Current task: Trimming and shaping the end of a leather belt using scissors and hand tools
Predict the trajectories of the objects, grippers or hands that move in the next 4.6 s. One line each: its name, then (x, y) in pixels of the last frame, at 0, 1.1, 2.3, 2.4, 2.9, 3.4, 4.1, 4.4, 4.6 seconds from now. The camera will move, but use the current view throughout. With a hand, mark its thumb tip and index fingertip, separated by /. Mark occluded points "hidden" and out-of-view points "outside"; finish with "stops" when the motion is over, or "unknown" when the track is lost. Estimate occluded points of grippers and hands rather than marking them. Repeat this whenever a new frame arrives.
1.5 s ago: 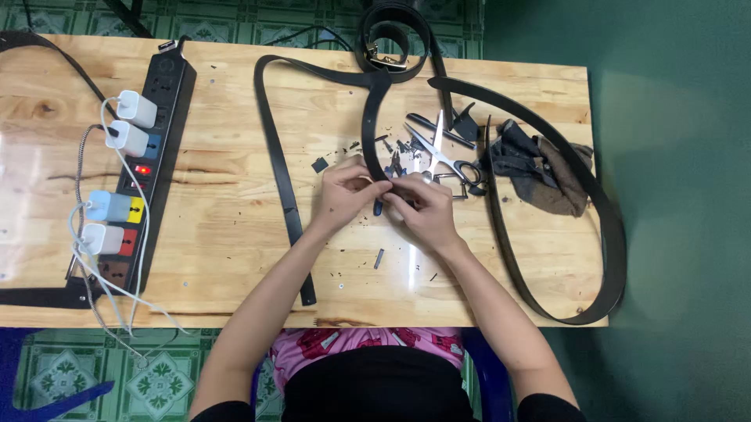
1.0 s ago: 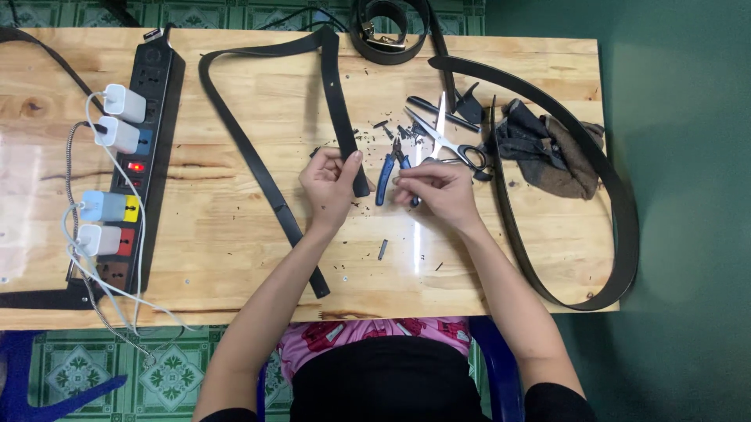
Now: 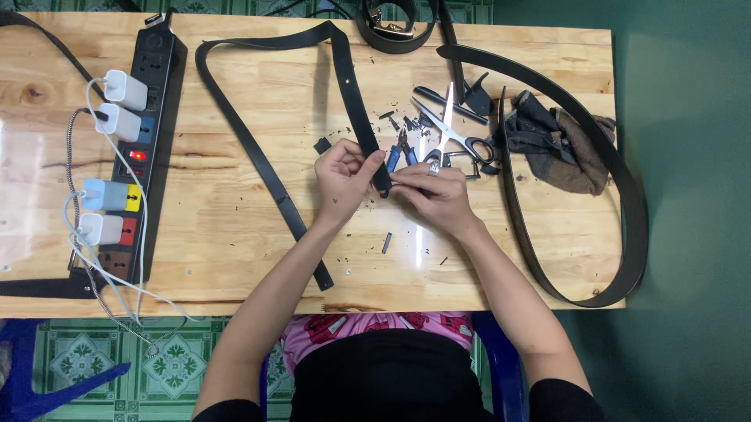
long black leather belt strap: (261, 43) (270, 43) (239, 39) (236, 34) (215, 40) (212, 37) (225, 40) stops
black-handled scissors: (451, 135) (451, 135) (451, 135) (451, 135) (445, 132) (452, 155) (419, 170) (418, 165) (421, 171)
left hand: (379, 152)/(369, 159) (378, 143)/(364, 157) (374, 154)/(376, 132) (375, 163)/(390, 150) (363, 158)/(365, 164) (361, 158)/(370, 154) (403, 186)/(400, 159) (398, 178)/(410, 161) (399, 182)/(410, 166)
right hand: (394, 185)/(389, 180) (282, 285)/(257, 255) (390, 184)/(384, 182) (391, 181)/(388, 176) (431, 134)/(445, 119) (441, 140)/(447, 118) (426, 157)/(434, 148) (421, 164)/(460, 123) (422, 163)/(471, 112)

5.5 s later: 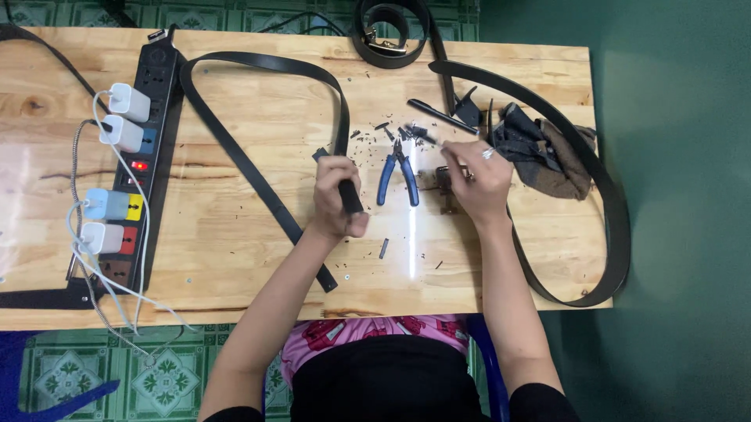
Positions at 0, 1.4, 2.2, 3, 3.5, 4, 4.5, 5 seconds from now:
long black leather belt strap: (237, 56) (252, 47) (246, 49) stops
black-handled scissors: (448, 152) (418, 184) (417, 190) (416, 189) (415, 193) stops
left hand: (370, 218)/(353, 173) (397, 170)/(398, 164) (391, 168)/(396, 165) (394, 168)/(398, 162) (395, 173)/(396, 167) (394, 169)/(398, 165) stops
right hand: (446, 150)/(444, 149) (412, 176)/(422, 180) (407, 181)/(420, 188) (407, 177)/(423, 186) (405, 187)/(418, 193) (405, 182)/(419, 189) (405, 188)/(421, 194) (405, 190)/(420, 195)

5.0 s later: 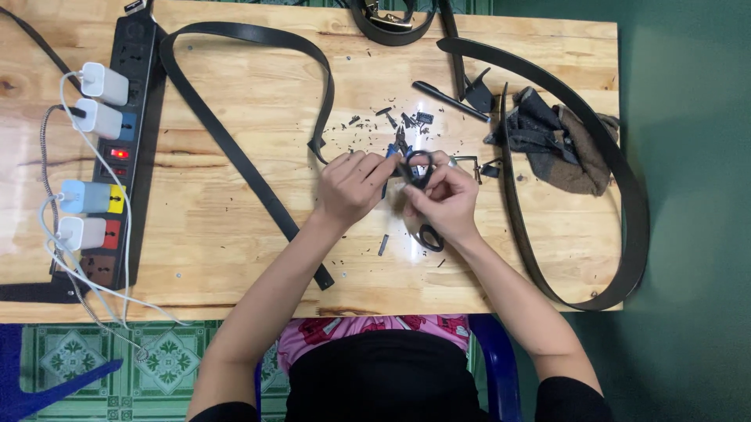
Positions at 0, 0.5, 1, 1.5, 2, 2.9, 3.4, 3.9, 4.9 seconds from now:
black-handled scissors: (418, 197) (421, 191) (422, 190) (424, 190) (420, 192) (422, 190) (424, 191) (420, 190) (422, 173)
right hand: (407, 188)/(424, 194) (412, 180)/(424, 186) (414, 178)/(426, 185) (411, 180)/(426, 185) (407, 184)/(423, 189) (412, 182)/(425, 187) (415, 182)/(427, 187) (411, 185)/(425, 189) (422, 169)/(426, 170)

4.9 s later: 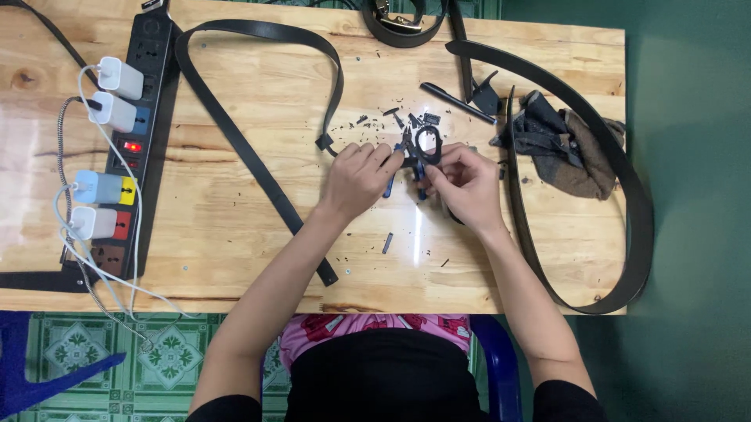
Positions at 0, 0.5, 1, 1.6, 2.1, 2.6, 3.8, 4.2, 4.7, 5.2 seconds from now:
black-handled scissors: (428, 172) (428, 173) (423, 181) (423, 182) (423, 182) (423, 187) (428, 183) (428, 186) (423, 187) (430, 184)
left hand: (400, 156)/(402, 153) (400, 159)/(408, 150) (396, 160)/(404, 154) (401, 161)/(396, 160) (400, 162)/(398, 158) (398, 157)/(400, 157) (392, 163)/(407, 159) (391, 160)/(407, 158) (383, 158)/(400, 153) (389, 161)/(406, 158)
right hand: (428, 168)/(433, 170) (427, 174)/(429, 174) (417, 178)/(423, 180) (416, 181)/(424, 183) (414, 180)/(422, 182) (416, 187)/(424, 189) (421, 179)/(429, 182) (421, 182)/(427, 183) (410, 190)/(423, 193) (424, 179)/(432, 184)

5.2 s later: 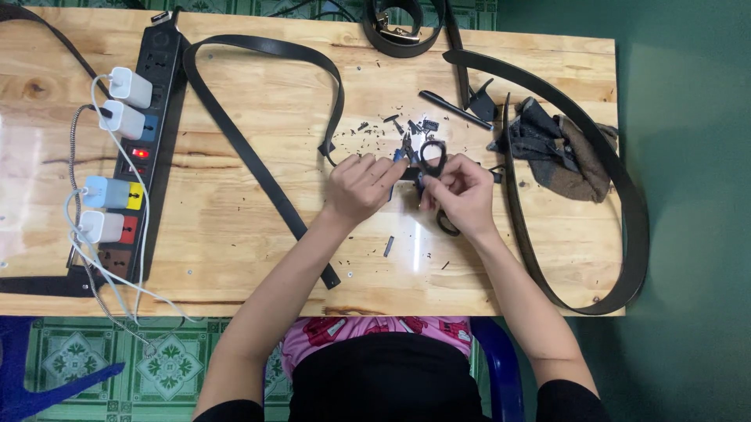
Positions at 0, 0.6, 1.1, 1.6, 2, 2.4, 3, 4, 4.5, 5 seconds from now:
black-handled scissors: (431, 185) (426, 190) (427, 193) (428, 195) (426, 196) (427, 197) (422, 198) (431, 189) (429, 189) (423, 197)
right hand: (424, 181)/(432, 186) (417, 188)/(425, 191) (418, 190)/(429, 193) (418, 188)/(430, 188) (416, 189)/(427, 190) (419, 191)/(430, 193) (408, 197)/(426, 201) (421, 180)/(432, 187) (421, 183)/(431, 188) (407, 193)/(421, 196)

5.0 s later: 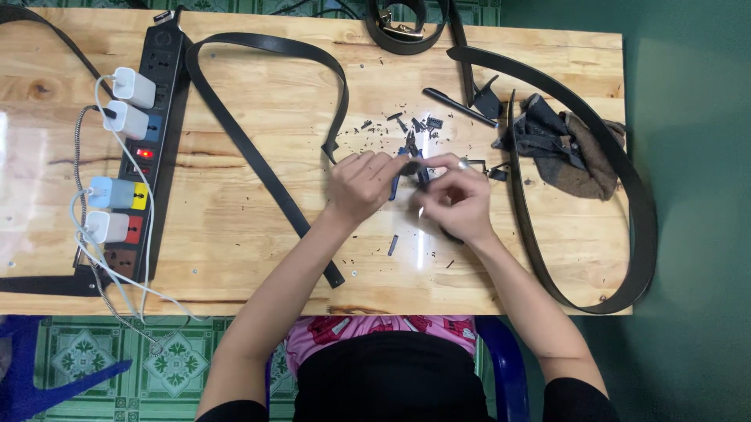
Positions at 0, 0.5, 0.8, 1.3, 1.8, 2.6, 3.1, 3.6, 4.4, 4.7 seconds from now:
right hand: (410, 191)/(425, 195) (408, 195)/(424, 197) (419, 184)/(431, 187) (409, 196)/(421, 197) (415, 194)/(427, 198) (409, 195)/(427, 201) (424, 184)/(433, 185) (424, 180)/(434, 184) (424, 183)/(434, 186) (410, 199)/(421, 202)

